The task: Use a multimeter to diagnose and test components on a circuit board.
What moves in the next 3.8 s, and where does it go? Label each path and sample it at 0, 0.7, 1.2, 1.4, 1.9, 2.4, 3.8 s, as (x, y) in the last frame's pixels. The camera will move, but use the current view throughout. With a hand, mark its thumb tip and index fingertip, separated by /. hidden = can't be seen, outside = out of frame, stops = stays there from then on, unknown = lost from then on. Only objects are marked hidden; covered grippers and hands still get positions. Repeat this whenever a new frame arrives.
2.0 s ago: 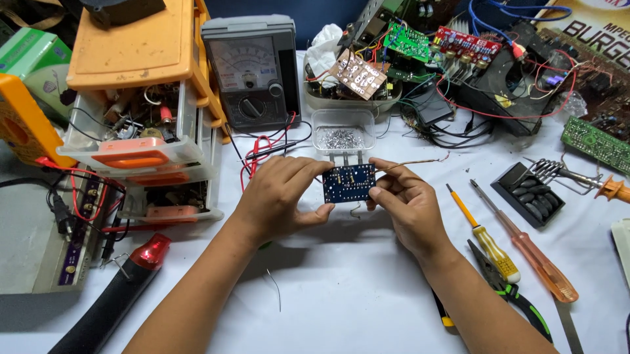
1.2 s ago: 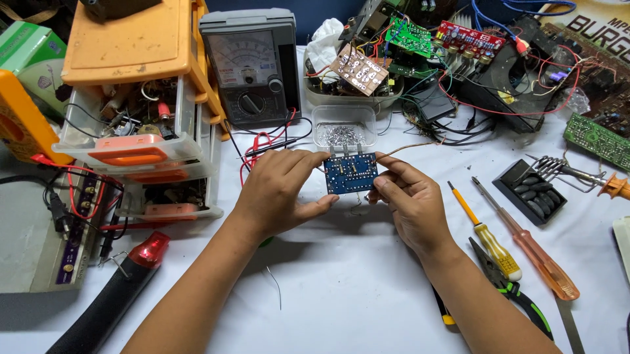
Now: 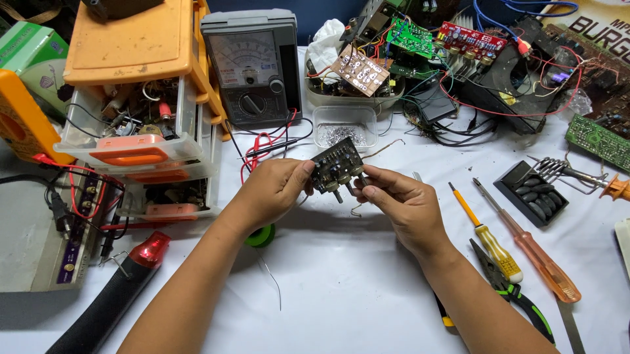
small blue circuit board with potentiometers: (337, 165) (341, 164) (350, 173) (353, 174) (450, 40) (550, 17) (555, 43)
long brown and green circuit board: (591, 74) (591, 74) (591, 74) (591, 74) (591, 74) (591, 74) outside
left hand: (309, 158)/(311, 190) (318, 170)/(319, 178) (331, 184)/(335, 170) (332, 184)/(336, 167) (332, 189)/(329, 138) (335, 185)/(336, 143) (333, 189)/(339, 155)
right hand: (366, 191)/(365, 167) (370, 183)/(373, 159) (368, 180)/(372, 159) (370, 178)/(374, 156) (478, 41)/(500, 59) (558, 0)/outside outside

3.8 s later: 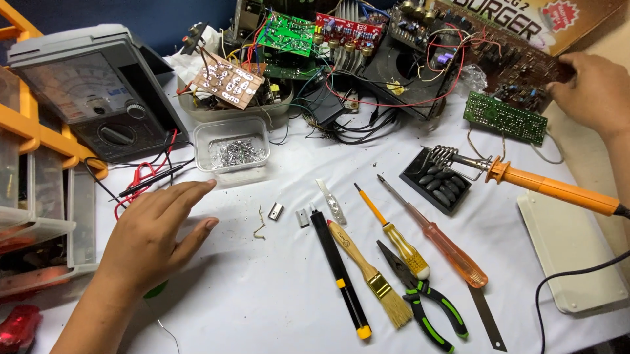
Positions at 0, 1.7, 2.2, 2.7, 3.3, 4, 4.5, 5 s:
small blue circuit board with potentiometers: (413, 26) (413, 26) hidden hidden (414, 31) (422, 36) (510, 47) (482, 97)
long brown and green circuit board: (504, 61) hidden hidden (163, 182) (196, 178) (196, 183) (197, 182) (187, 183)
left hand: (212, 221)/(212, 183) (210, 212)/(210, 184) (153, 214)/(81, 139) (94, 196)/(124, 167) (133, 182)/(153, 173) (115, 180)/(155, 168) (112, 179)/(152, 175) (104, 176)/(147, 175)

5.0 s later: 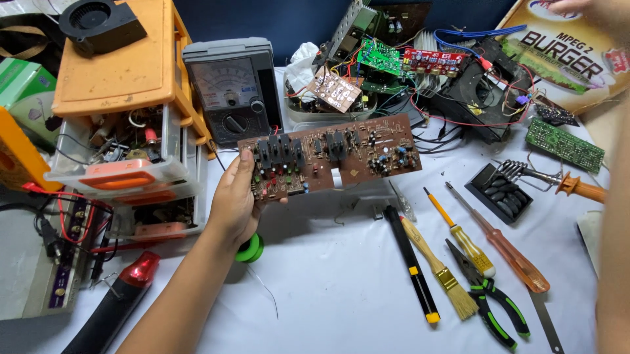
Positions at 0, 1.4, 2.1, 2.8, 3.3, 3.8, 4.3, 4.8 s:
long brown and green circuit board: (330, 157) (338, 189) (337, 188) (341, 180) (347, 180) (346, 180) (351, 170) (329, 192)
left hand: (245, 150)/(269, 155) (336, 197)/(319, 171) (334, 191)/(326, 169) (323, 179)/(290, 122) (332, 183)/(315, 141) (326, 182)/(315, 143) (316, 165)/(288, 113) (268, 142)/(273, 130)

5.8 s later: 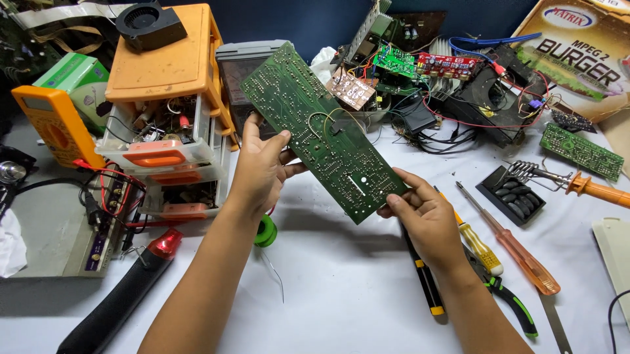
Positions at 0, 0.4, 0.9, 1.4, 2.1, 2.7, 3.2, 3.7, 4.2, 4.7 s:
long brown and green circuit board: (323, 132) (326, 137) (347, 139) (360, 148) (348, 168) (339, 180) (344, 173) stops
left hand: (288, 132)/(272, 107) (289, 140)/(272, 118) (304, 163)/(278, 144) (261, 150)/(263, 131) (268, 187)/(270, 177) (264, 203)/(261, 176) (281, 217)/(266, 177) (279, 205)/(264, 173) (267, 208)/(263, 194) (260, 198)/(256, 174)
right hand: (392, 198)/(394, 169) (402, 192)/(404, 167) (420, 184)/(421, 172) (437, 173)/(437, 162) (420, 172)/(424, 151) (405, 195)/(413, 163) (405, 184)/(414, 152) (407, 185)/(419, 159) (387, 199)/(388, 193) (379, 212)/(368, 197)

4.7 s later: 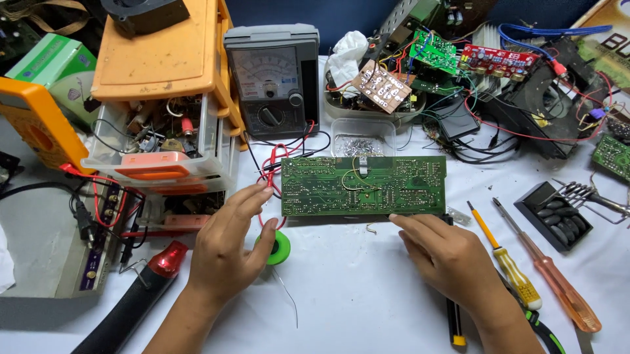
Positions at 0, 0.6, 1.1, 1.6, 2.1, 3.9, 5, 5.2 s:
black multimeter probe: (282, 157) (282, 157) (282, 157) (282, 157) (282, 157) (282, 157) (261, 164) (244, 149)
left hand: (273, 220)/(269, 194) (262, 215)/(260, 194) (250, 218)/(263, 198) (266, 226)/(272, 210) (293, 245)/(300, 241) (235, 211)/(252, 192) (227, 213)/(233, 203) (226, 214)/(232, 201)
right hand: (406, 235)/(396, 217) (398, 234)/(423, 252) (427, 223)/(413, 197) (578, 289)/(563, 256) outside (614, 300)/(606, 320) (267, 167)/(266, 161) (257, 140)/(241, 130)

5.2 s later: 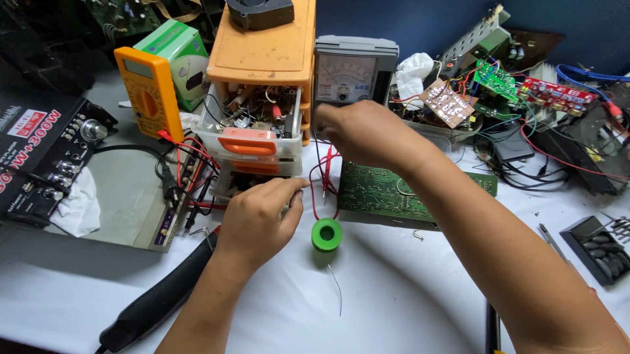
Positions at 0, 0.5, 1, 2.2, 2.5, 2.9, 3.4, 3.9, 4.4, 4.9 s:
black multimeter probe: (316, 141) (322, 145) (289, 208) (272, 193) (271, 192) (271, 192) (261, 191) (308, 158) (351, 146) (351, 145)
red multimeter probe: (327, 170) (327, 170) (327, 170) (323, 176) (321, 168) (331, 146) (368, 209) (443, 281) (442, 281) (451, 272)
left hand: (300, 193)/(306, 183) (293, 185)/(311, 166) (290, 195)/(319, 198) (271, 195)/(288, 186) (270, 193)/(287, 185) (268, 192)/(284, 184) (248, 188)/(261, 160) (314, 166)/(310, 132) (367, 155)/(374, 147) (359, 146)/(361, 143)
right hand: (333, 133)/(318, 123) (338, 172)/(322, 175) (346, 212)/(333, 221) (324, 169)/(314, 132) (318, 161)/(319, 127) (323, 143)/(324, 136) (373, 221)/(369, 215) (442, 288)/(435, 281) (438, 287)/(426, 280) (443, 280)/(438, 272)

